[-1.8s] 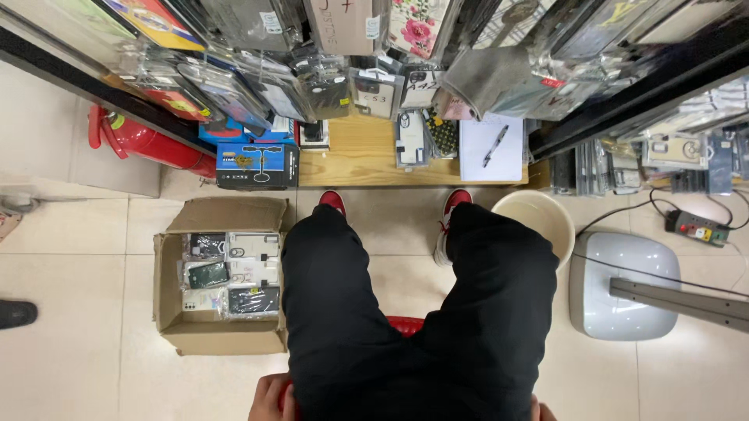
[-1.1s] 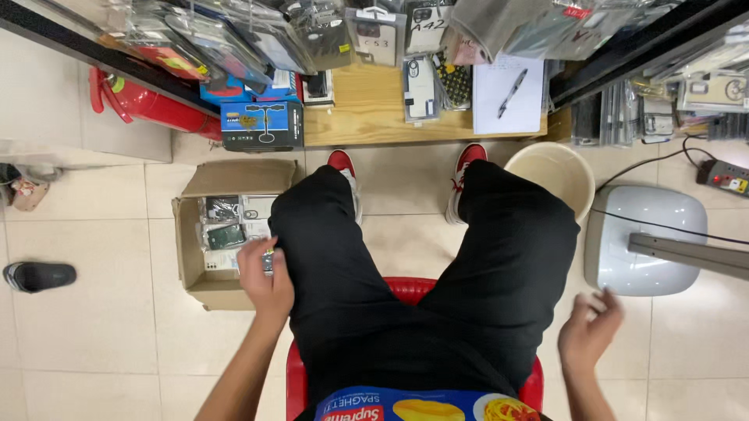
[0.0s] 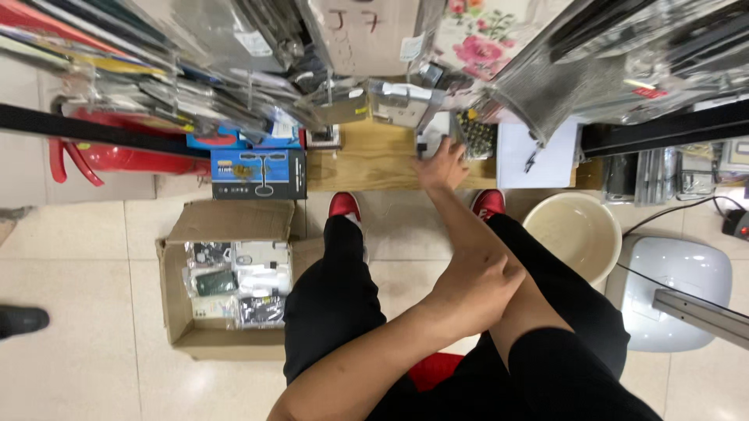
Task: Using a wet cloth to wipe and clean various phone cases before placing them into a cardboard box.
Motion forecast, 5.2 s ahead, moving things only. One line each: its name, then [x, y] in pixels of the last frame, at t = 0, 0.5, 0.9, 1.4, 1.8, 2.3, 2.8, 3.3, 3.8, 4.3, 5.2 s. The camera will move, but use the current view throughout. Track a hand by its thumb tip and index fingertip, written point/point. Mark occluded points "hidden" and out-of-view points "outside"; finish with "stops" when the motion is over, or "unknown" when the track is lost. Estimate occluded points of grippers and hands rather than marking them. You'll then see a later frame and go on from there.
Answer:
clear phone case in plastic retail box: [434, 134] [390, 203] [405, 252] [430, 243] [422, 241] [446, 255] [475, 279] [470, 261] [482, 275] [481, 272] [460, 259]
gray cloth: [548, 96] [548, 96] [548, 96] [548, 96] [584, 100] [508, 181] [510, 190] [493, 173] [500, 179] [497, 178] [485, 182]
left hand: [497, 291]/[502, 290] [517, 269]/[528, 261] [399, 190]/[330, 154] [417, 201]/[413, 145] [415, 202]/[407, 150] [439, 214]/[436, 157] [440, 210]/[427, 177] [464, 221]/[468, 205] [460, 212]/[473, 205] [462, 213]/[478, 197] [448, 200]/[461, 193]
right hand: [414, 165]/[445, 143] [409, 224]/[413, 186] [428, 269]/[430, 211] [559, 123]/[510, 133] [594, 119]/[595, 122] [513, 178]/[536, 178] [517, 175]/[532, 174] [468, 227]/[474, 219] [479, 218]/[481, 218] [479, 217]/[484, 209] [479, 219]/[468, 204]

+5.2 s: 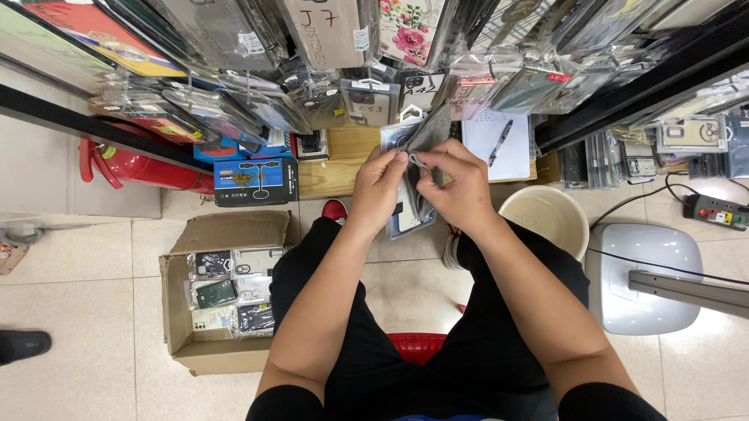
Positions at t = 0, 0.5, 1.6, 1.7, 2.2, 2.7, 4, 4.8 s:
clear phone case in plastic retail box: [405, 185] [401, 180] [382, 172] [379, 170] [373, 167] [382, 170] [369, 128] [407, 150]
gray cloth: [429, 143] [414, 143] [395, 135] [394, 135] [387, 132] [395, 138] [443, 160] [420, 180]
left hand: [404, 163]/[416, 158] [396, 150]/[407, 145] [365, 137]/[373, 139] [361, 134]/[370, 137] [351, 134]/[360, 134] [357, 137]/[371, 142] [394, 163]/[384, 136] [414, 181]/[406, 172]
right hand: [428, 173]/[417, 158] [428, 170]/[417, 154] [429, 176]/[418, 167] [430, 176]/[418, 171] [416, 195]/[403, 179] [429, 178]/[418, 160] [468, 161]/[461, 151] [420, 195]/[419, 182]

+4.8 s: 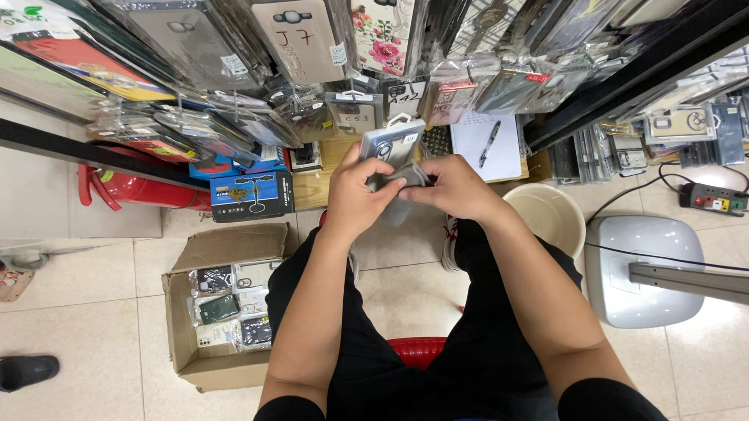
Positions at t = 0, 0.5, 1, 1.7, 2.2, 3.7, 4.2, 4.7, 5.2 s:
clear phone case in plastic retail box: [391, 158] [383, 174] [390, 190] [411, 209] [323, 151] [293, 166] [396, 166] [419, 187] [379, 176]
gray cloth: [405, 187] [427, 133] [408, 160] [438, 154] [363, 233] [371, 218] [421, 195] [434, 166] [421, 181]
left hand: [400, 188]/[392, 180] [373, 169]/[344, 134] [376, 165]/[409, 156] [402, 195]/[415, 159] [291, 161]/[330, 129] [243, 159]/[287, 122] [416, 208]/[372, 129] [438, 243]/[403, 149] [365, 210]/[346, 126]
right hand: [407, 201]/[406, 188] [422, 161]/[429, 158] [387, 226]/[377, 166] [418, 212]/[405, 153] [366, 292]/[332, 250] [386, 245]/[360, 232] [436, 185]/[403, 174] [445, 167]/[422, 128] [428, 152]/[407, 167]

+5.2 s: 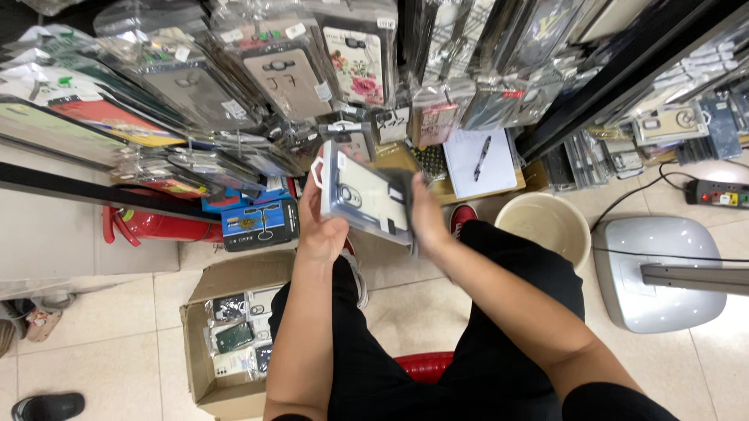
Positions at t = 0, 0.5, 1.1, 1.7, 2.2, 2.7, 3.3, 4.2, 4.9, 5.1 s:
clear phone case in plastic retail box: [365, 196] [386, 240] [381, 232] [316, 190] [338, 188] [409, 191] [352, 215] [385, 217] [365, 201] [346, 208]
gray cloth: [407, 199] [392, 182] [395, 173] [351, 243] [392, 224] [410, 147] [414, 193] [368, 171] [345, 167] [353, 177]
left hand: [353, 228]/[333, 155] [357, 200]/[392, 187] [346, 197]/[390, 180] [268, 186]/[307, 152] [336, 193]/[324, 155] [405, 241]/[402, 179] [299, 198]/[351, 163] [395, 235]/[394, 180] [369, 215]/[366, 170] [322, 207]/[340, 162]
right hand: [408, 172]/[395, 187] [388, 239]/[372, 189] [391, 226]/[378, 175] [348, 313]/[319, 276] [405, 210]/[381, 197] [437, 171]/[420, 148] [428, 153]/[414, 161] [407, 191]/[400, 179] [421, 180]/[420, 179] [423, 207]/[417, 210]

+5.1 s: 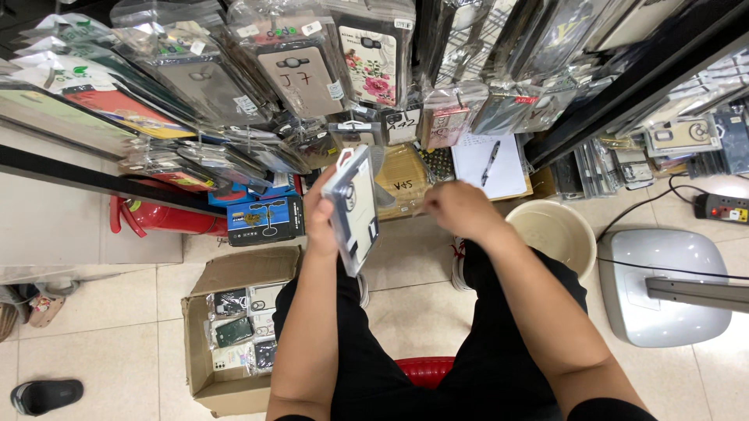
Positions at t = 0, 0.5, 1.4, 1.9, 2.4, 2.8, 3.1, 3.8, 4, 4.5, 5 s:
clear phone case in plastic retail box: [353, 208] [334, 213] [333, 223] [381, 220] [383, 212] [310, 187] [345, 200] [392, 220] [376, 195] [314, 189] [386, 185]
gray cloth: [362, 177] [378, 197] [403, 202] [400, 175] [380, 209] [354, 256] [416, 204] [389, 198] [375, 217] [356, 257] [408, 238]
left hand: [330, 206]/[349, 161] [284, 207]/[334, 161] [278, 200]/[347, 172] [355, 182]/[384, 170] [358, 178]/[396, 167] [257, 179]/[300, 146] [307, 173]/[341, 154] [360, 175]/[402, 161] [339, 184]/[390, 168] [263, 180]/[311, 148] [383, 223]/[378, 163]
right hand: [430, 209]/[424, 212] [416, 238]/[417, 239] [421, 202]/[400, 187] [400, 216]/[387, 190] [365, 261]/[346, 215] [360, 304]/[330, 268] [430, 218]/[414, 191] [368, 253]/[348, 205] [359, 276]/[335, 235] [375, 298]/[338, 271] [422, 226]/[379, 202]

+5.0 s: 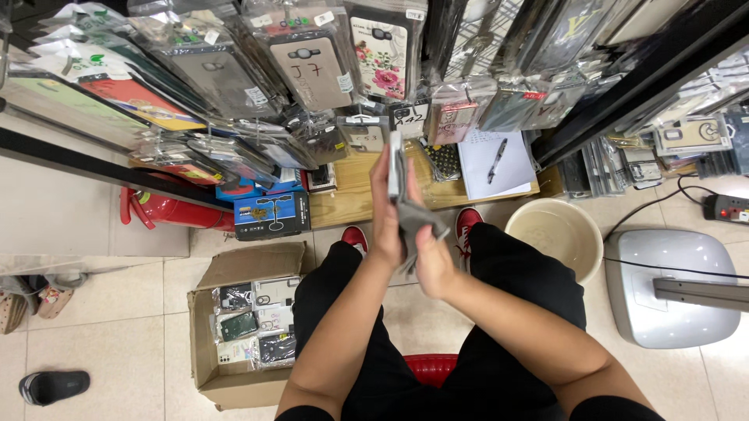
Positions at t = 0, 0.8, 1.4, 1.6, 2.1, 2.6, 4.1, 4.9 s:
clear phone case in plastic retail box: [396, 175] [425, 171] [404, 173] [411, 183] [395, 172] [384, 168] [406, 215] [405, 209]
gray cloth: [417, 228] [454, 165] [441, 184] [445, 184] [438, 188] [431, 187] [443, 196] [448, 208]
left hand: [392, 212]/[388, 153] [443, 215]/[402, 143] [421, 206]/[384, 145] [425, 216]/[392, 152] [413, 203]/[373, 143] [406, 199]/[360, 143] [419, 241]/[408, 181] [423, 248]/[411, 176]
right hand: [431, 216]/[388, 193] [473, 160]/[443, 167] [472, 189]/[451, 174] [462, 181]/[421, 160] [448, 180]/[431, 158] [444, 190]/[433, 172] [467, 195]/[421, 187] [476, 206]/[424, 209]

